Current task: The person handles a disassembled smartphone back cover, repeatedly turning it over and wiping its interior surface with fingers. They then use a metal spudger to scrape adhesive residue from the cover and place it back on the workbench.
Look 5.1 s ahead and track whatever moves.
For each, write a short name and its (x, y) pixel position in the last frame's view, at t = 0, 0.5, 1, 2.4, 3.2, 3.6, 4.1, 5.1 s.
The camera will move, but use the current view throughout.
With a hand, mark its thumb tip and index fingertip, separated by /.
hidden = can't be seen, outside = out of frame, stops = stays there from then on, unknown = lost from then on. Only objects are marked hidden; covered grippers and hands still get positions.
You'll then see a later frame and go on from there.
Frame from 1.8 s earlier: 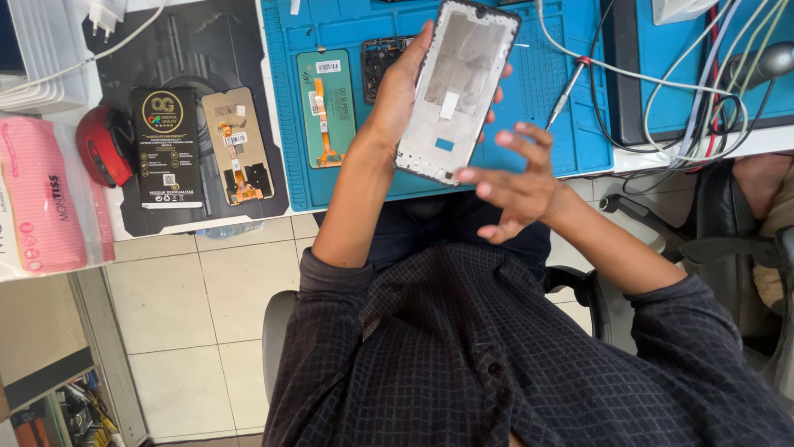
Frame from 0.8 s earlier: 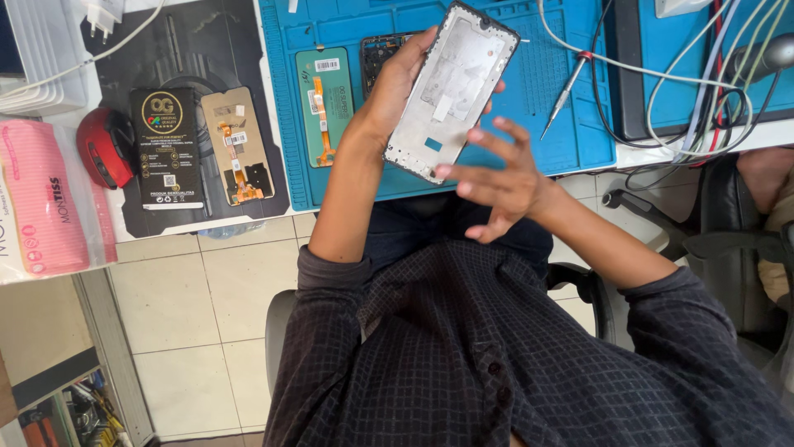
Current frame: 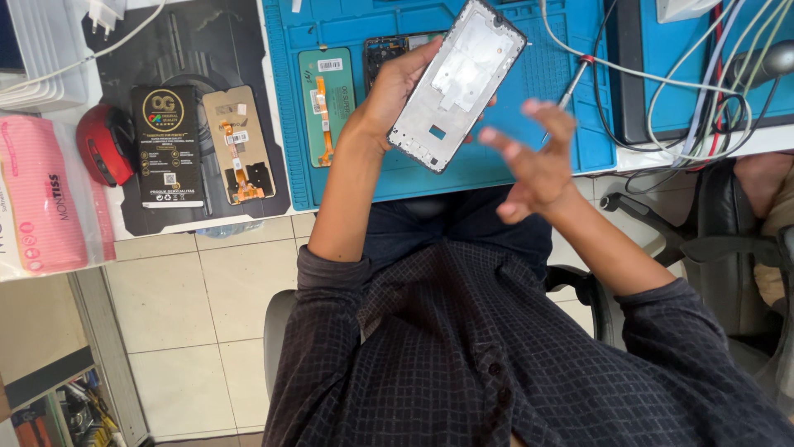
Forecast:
silver phone frame with black rim: (457, 84) (457, 89) (458, 88) (457, 106) (450, 118) (444, 120) (444, 123) (453, 85)
left hand: (432, 37)/(487, 53) (435, 40)/(490, 59) (437, 40)/(487, 61) (434, 58)/(471, 77) (429, 76)/(456, 87) (424, 79)/(459, 95) (427, 80)/(454, 92) (298, 110)/(418, 30)
right hand: (495, 209)/(499, 143) (506, 203)/(509, 132) (502, 202)/(501, 132) (488, 215)/(495, 148) (544, 199)/(575, 125) (545, 174)/(559, 113) (569, 163)/(596, 103) (460, 158)/(635, 90)

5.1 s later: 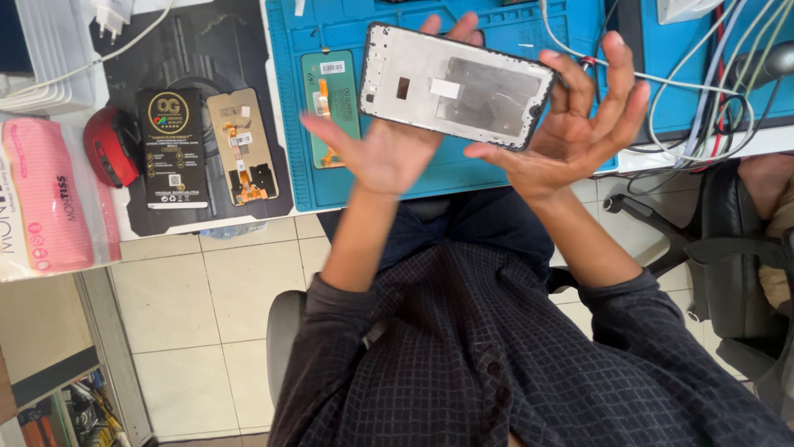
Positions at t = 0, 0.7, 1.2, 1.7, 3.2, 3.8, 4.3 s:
silver phone frame with black rim: (455, 87) (398, 92) (380, 99) (373, 100) (378, 78) (382, 92) (374, 94)
left hand: (302, 111)/(421, 32) (331, 138)/(388, 36) (319, 157)/(363, 46) (311, 155)/(359, 47) (295, 103)/(373, 28) (306, 145)/(371, 35) (299, 155)/(360, 41)
right hand: (462, 159)/(636, 91) (463, 214)/(529, 148) (462, 230)/(510, 166) (455, 231)/(488, 168) (471, 196)/(505, 123) (488, 205)/(528, 106) (525, 201)/(571, 108)

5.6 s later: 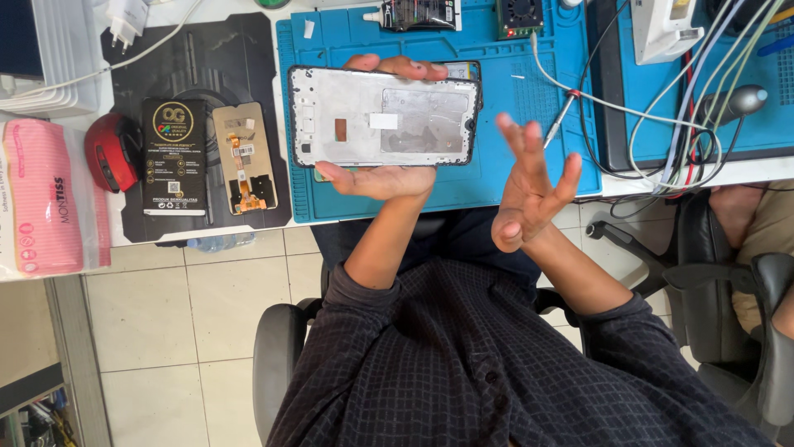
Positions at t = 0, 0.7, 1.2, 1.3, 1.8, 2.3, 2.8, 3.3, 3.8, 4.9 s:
silver phone frame with black rim: (383, 117) (382, 116) (386, 123) (394, 126) (407, 132) (418, 128) (421, 127) (407, 129) (397, 122) (386, 113)
left hand: (315, 170)/(376, 69) (308, 165)/(372, 69) (323, 171)/(373, 74) (330, 174)/(380, 78) (336, 193)/(395, 88) (338, 173)/(401, 85) (341, 179)/(408, 84) (362, 215)/(395, 85) (361, 203)/(384, 80) (333, 192)/(374, 73)
right hand: (509, 226)/(578, 159) (544, 221)/(610, 151) (501, 191)/(609, 104) (475, 195)/(604, 88) (463, 180)/(613, 76) (463, 181)/(639, 83) (464, 180)/(641, 84) (472, 168)/(608, 112) (469, 209)/(569, 166) (481, 251)/(541, 201)

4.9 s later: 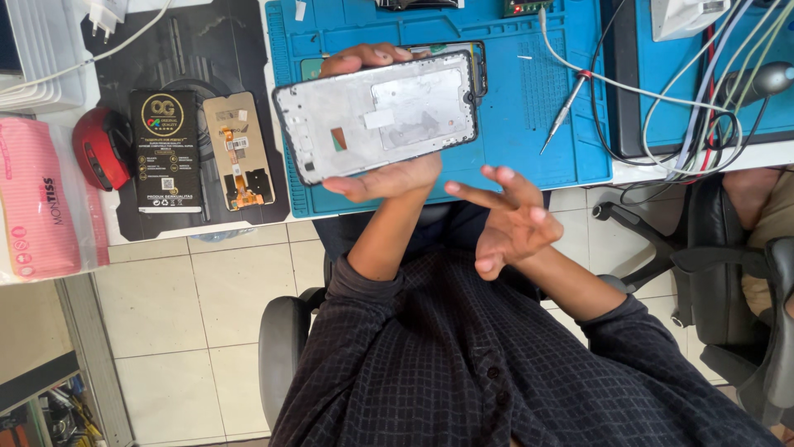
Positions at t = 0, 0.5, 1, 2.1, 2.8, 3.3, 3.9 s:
silver phone frame with black rim: (376, 117) (391, 100) (400, 100) (441, 68) (423, 124) (446, 69) (446, 140)
left hand: (323, 202)/(361, 73) (298, 160)/(379, 51) (315, 156)/(386, 47) (370, 67)/(470, 9) (474, 193)/(393, 94) (425, 60)/(471, 61) (485, 96)/(470, 104)
right hand: (482, 254)/(546, 203) (529, 126)/(577, 111) (526, 104)/(533, 102) (526, 101)/(554, 98) (491, 219)/(575, 164) (526, 98)/(546, 101) (502, 93)/(521, 91)

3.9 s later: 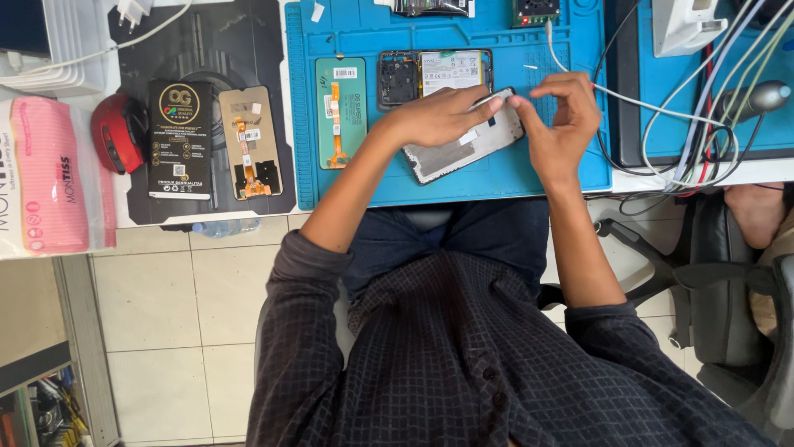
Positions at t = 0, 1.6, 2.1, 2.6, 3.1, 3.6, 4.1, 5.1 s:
right hand: (515, 99)/(535, 97) (495, 137)/(526, 74) (487, 187)/(511, 85) (485, 181)/(517, 80) (467, 178)/(504, 79) (464, 179)/(501, 81) (490, 150)/(509, 108) (547, 93)/(560, 73)

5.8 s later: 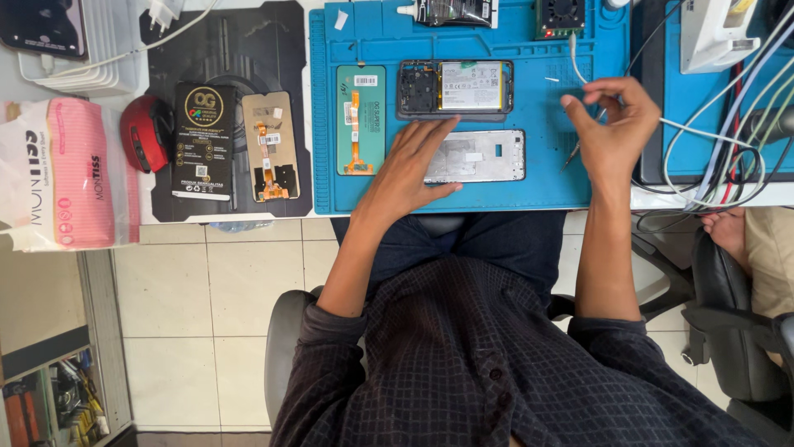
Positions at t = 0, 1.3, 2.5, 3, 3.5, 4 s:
left hand: (457, 191)/(453, 116) (468, 191)/(472, 118) (519, 179)/(517, 138) (513, 188)/(521, 172) (522, 186)/(517, 157) (528, 175)/(518, 100)
right hand: (568, 98)/(585, 90) (586, 91)/(586, 110) (573, 107)/(578, 107) (581, 96)/(584, 104) (577, 105)/(582, 96) (606, 91)/(594, 90)

